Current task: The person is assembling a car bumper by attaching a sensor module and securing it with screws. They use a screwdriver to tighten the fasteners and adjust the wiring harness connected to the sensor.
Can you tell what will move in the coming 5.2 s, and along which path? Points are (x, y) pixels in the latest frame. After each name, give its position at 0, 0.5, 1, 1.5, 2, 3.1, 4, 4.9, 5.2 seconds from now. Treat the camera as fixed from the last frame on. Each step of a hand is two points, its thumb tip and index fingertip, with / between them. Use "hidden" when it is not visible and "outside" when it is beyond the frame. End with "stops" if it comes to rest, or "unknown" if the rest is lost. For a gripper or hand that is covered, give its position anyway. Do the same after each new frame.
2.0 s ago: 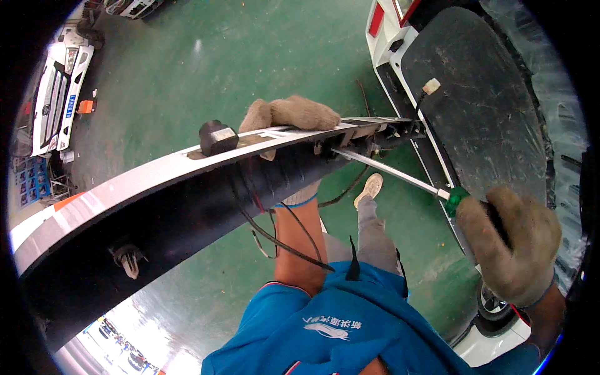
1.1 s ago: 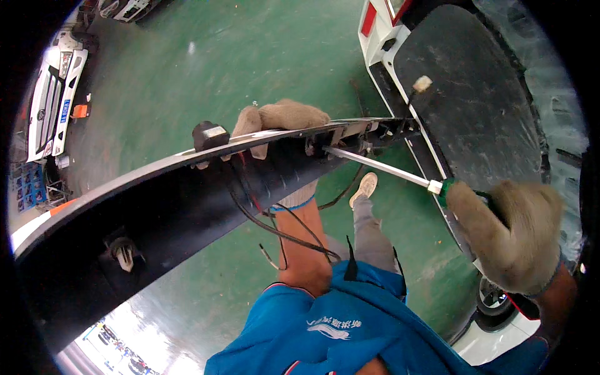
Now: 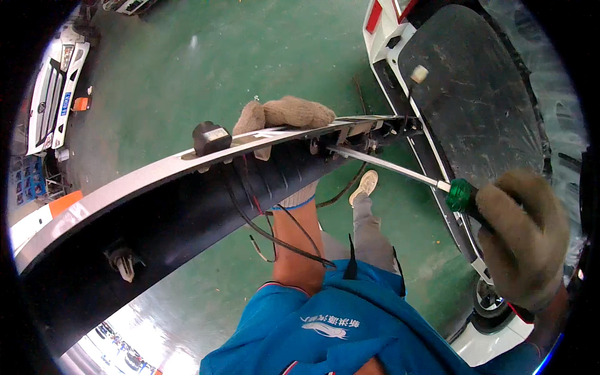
long black and white car trim panel with sensor and wires: (269, 172) (266, 173) (268, 170) (263, 179) (265, 176) (264, 177) (258, 179) (250, 184) (248, 185)
screwdriver with green and black handle: (441, 186) (426, 187) (432, 187) (425, 186) (421, 187) (421, 181) (414, 181) (399, 182) (395, 186)
left hand: (238, 146)/(261, 160) (246, 151)/(270, 161) (247, 149)/(267, 159) (245, 149)/(270, 160) (248, 153)/(272, 160) (245, 143)/(271, 157) (236, 156)/(263, 166) (229, 166)/(252, 165) (229, 154)/(255, 163)
right hand: (485, 232)/(476, 187) (467, 221)/(454, 181) (474, 233)/(456, 193) (472, 219)/(456, 172) (459, 219)/(445, 180) (470, 216)/(451, 182) (456, 214)/(434, 175) (441, 222)/(422, 177) (446, 215)/(421, 170)

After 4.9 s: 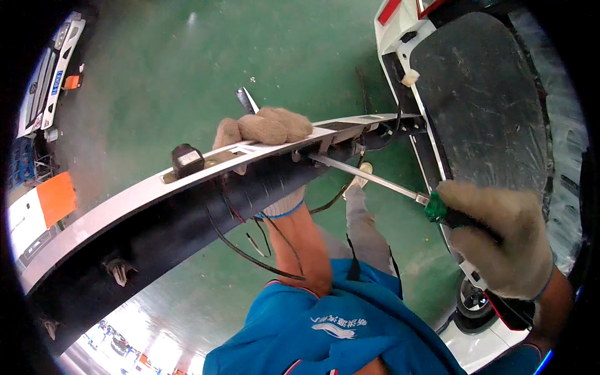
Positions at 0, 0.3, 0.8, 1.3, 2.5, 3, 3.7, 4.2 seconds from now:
long black and white car trim panel with sensor and wires: (247, 185) (243, 186) (246, 182) (247, 181) (244, 183) (266, 155) (191, 145) (257, 167)
screwdriver with green and black handle: (421, 199) (417, 203) (417, 201) (429, 201) (492, 206) (444, 203) (428, 216) (431, 243)
left hand: (221, 161)/(249, 161) (222, 146)/(254, 158) (219, 164)/(251, 168) (213, 157)/(248, 169) (177, 161)/(197, 168) (190, 139)/(217, 153) (206, 123)/(190, 115) (200, 142)/(216, 162)
right hand: (459, 249)/(449, 198) (467, 244)/(451, 192) (456, 246)/(447, 198) (474, 247)/(457, 199) (505, 267)/(506, 224) (467, 242)/(468, 215) (443, 249)/(446, 226) (450, 275)/(461, 256)

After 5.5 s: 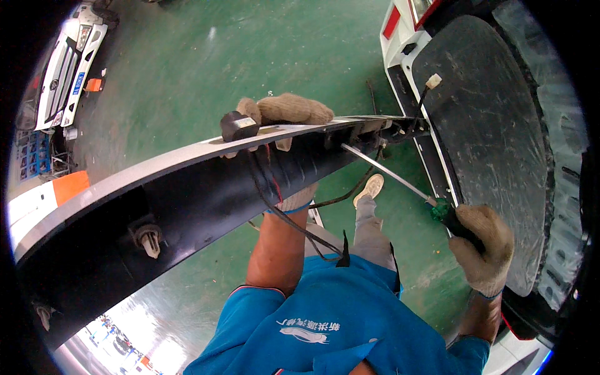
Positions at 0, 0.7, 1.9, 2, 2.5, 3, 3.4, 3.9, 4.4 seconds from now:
long black and white car trim panel with sensor and wires: (286, 162) (291, 168) (291, 163) (292, 164) (283, 150) (268, 139) (262, 140) (257, 126) (232, 117)
screwdriver with green and black handle: (428, 200) (448, 199) (440, 199) (441, 197) (438, 190) (429, 169) (415, 166) (455, 163) (396, 216)
left hand: (241, 125)/(270, 150) (261, 137)/(292, 144) (260, 138)/(289, 146) (260, 137)/(290, 147) (250, 124)/(278, 138) (238, 115)/(266, 127) (229, 122)/(255, 133) (231, 109)/(257, 100) (201, 113)/(225, 87)
right hand: (456, 244)/(463, 215) (477, 245)/(473, 207) (468, 235)/(460, 195) (474, 233)/(462, 193) (467, 231)/(456, 197) (468, 211)/(461, 157) (451, 199)/(439, 163) (471, 206)/(459, 179) (396, 224)/(395, 224)

